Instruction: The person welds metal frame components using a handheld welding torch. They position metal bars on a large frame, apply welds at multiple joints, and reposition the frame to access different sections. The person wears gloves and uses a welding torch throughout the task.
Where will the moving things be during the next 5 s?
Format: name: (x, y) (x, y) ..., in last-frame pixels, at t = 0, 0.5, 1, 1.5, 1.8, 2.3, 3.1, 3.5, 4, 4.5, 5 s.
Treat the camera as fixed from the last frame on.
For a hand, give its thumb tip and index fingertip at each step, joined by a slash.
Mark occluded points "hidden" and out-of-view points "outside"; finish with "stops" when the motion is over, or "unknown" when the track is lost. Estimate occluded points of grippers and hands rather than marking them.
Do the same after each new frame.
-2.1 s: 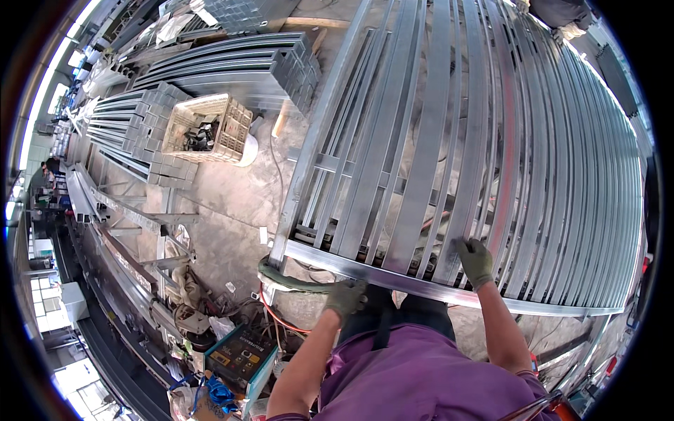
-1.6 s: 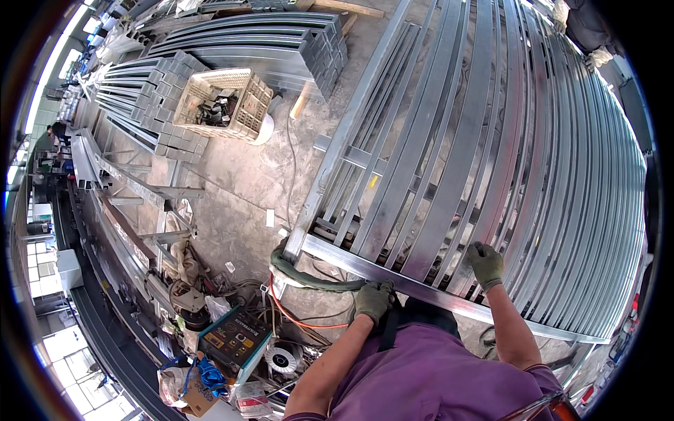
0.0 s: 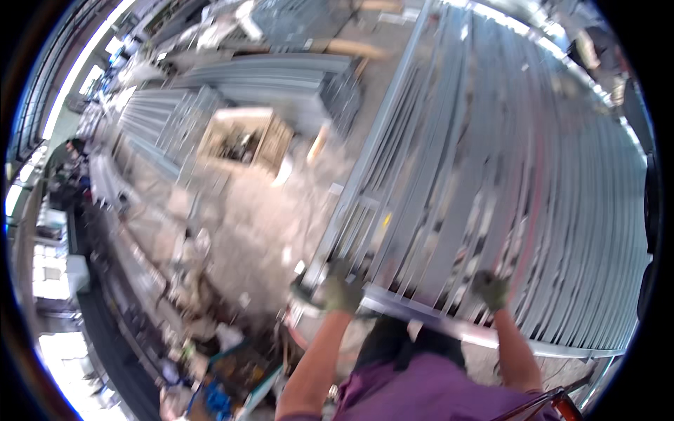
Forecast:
silver handheld welding torch with sleeved hose: (299, 274) (299, 274) (299, 274) (299, 274) (299, 274) (299, 274) (305, 268) (287, 246) (294, 224) (503, 257) (543, 261)
left hand: (362, 270)/(350, 261) (364, 250)/(354, 252) (368, 277)/(348, 290) (375, 284)/(342, 302) (377, 283)/(350, 297) (375, 280)/(351, 291) (305, 275)/(309, 286) (295, 276)/(296, 276) (355, 341)/(323, 320) (448, 360)/(445, 332) (406, 318)/(387, 301)
right hand: (477, 280)/(480, 283) (475, 277)/(477, 280) (490, 274)/(493, 284) (497, 276)/(500, 290) (499, 274)/(503, 289) (496, 272)/(500, 285) (487, 273)/(491, 278) (486, 269)/(490, 279) (482, 266)/(483, 275) (489, 266)/(476, 264) (516, 272)/(516, 259)

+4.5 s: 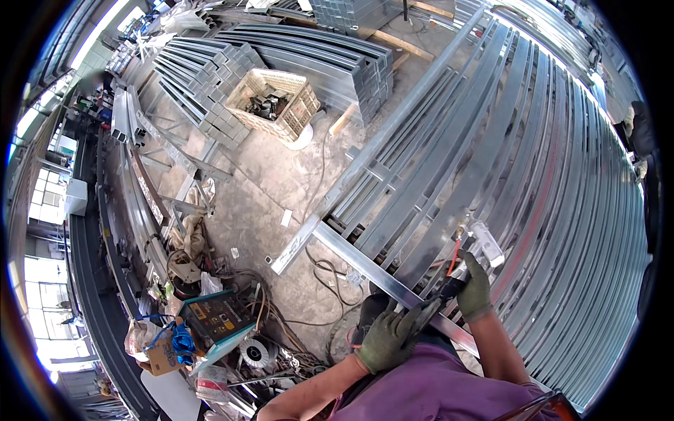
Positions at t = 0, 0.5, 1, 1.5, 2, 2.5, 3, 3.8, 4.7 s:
silver handheld welding torch with sleeved hose: (484, 243) (521, 258) (518, 253) (525, 239) (417, 254) (397, 253) (395, 252) (400, 243) (395, 252)
left hand: (414, 339)/(416, 306) (382, 289)/(368, 268) (354, 230)/(351, 228) (367, 194)/(351, 159) (374, 203)/(354, 159) unknown
right hand: (470, 255)/(459, 252) (495, 265)/(497, 254) (498, 255)/(495, 246) (504, 252)/(499, 252) (411, 268)/(407, 257) (392, 266)/(386, 255) (388, 265)/(383, 254) (397, 256)/(391, 251) (389, 267)/(385, 254)

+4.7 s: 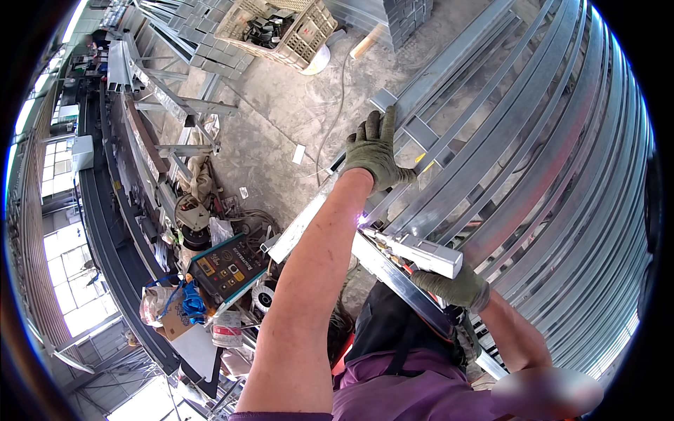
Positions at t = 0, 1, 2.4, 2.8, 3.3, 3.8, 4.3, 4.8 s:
silver handheld welding torch with sleeved hose: (427, 254) (426, 259) (437, 266) (434, 264) (415, 268) stops
right hand: (416, 283)/(413, 258) (416, 286)/(413, 263) (425, 292)/(423, 268) (421, 292)/(421, 266) (405, 289)/(407, 270) stops

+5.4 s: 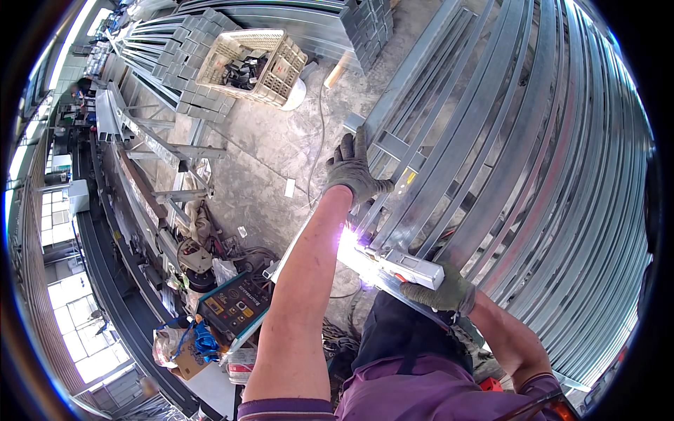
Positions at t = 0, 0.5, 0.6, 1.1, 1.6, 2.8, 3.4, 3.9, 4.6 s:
silver handheld welding torch with sleeved hose: (412, 268) (414, 271) (414, 271) (416, 273) (424, 276) (414, 275) (416, 276) (416, 275) (436, 270)
right hand: (405, 295)/(403, 273) (408, 295)/(405, 274) (408, 296)/(406, 274) (410, 297)/(408, 277) (418, 299)/(415, 278) (407, 297)/(406, 278) (408, 298)/(408, 279) (409, 298)/(406, 278) (438, 292)/(444, 270)

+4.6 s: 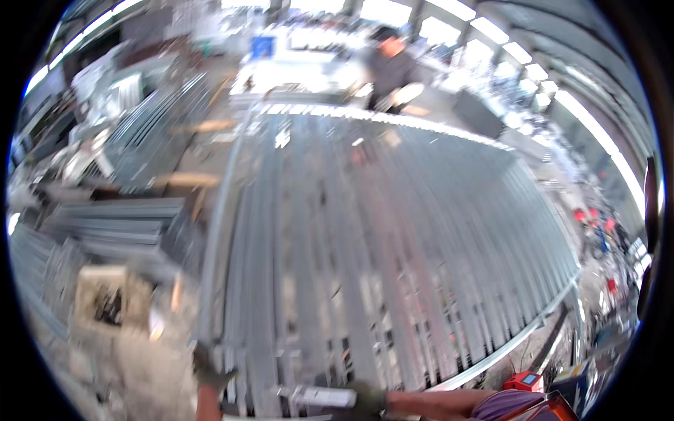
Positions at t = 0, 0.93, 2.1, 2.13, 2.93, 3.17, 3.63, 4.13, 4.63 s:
silver handheld welding torch with sleeved hose: (322, 397) (311, 413) (309, 414) (309, 414) (312, 414) (322, 408) (326, 401) (337, 374) (286, 340)
left hand: (238, 365)/(207, 340) (248, 369)/(202, 339) (247, 370)/(201, 340) (247, 370)/(201, 340) (248, 371)/(201, 340) (249, 370)/(202, 340) (248, 372)/(202, 341) (249, 368)/(204, 339) (339, 419)/(325, 392)
right hand: (337, 407)/(328, 393) outside/(310, 416) outside/(304, 417) outside/(305, 417) outside/(311, 418) outside/(318, 410) (333, 416)/(320, 403) (336, 393)/(335, 391) (279, 364)/(279, 361)

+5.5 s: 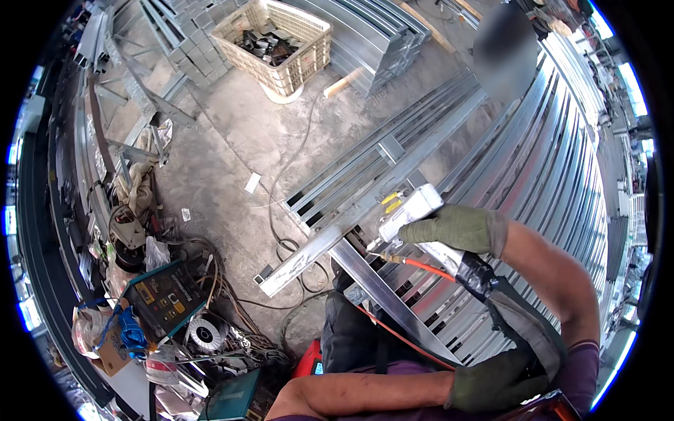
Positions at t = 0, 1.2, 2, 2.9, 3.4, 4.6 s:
silver handheld welding torch with sleeved hose: (411, 214) (396, 214) (395, 212) (398, 216) (406, 219) (396, 214)
left hand: (539, 382)/(537, 371) (511, 403)/(510, 400) (527, 409)/(533, 391) (523, 411)/(527, 394) (514, 418)/(521, 400) (523, 412)/(530, 394)
right hand: (404, 232)/(396, 231) (382, 232)/(383, 243) (382, 234)/(386, 246) (384, 236)/(390, 253) (390, 236)/(390, 249) (382, 236)/(387, 249)

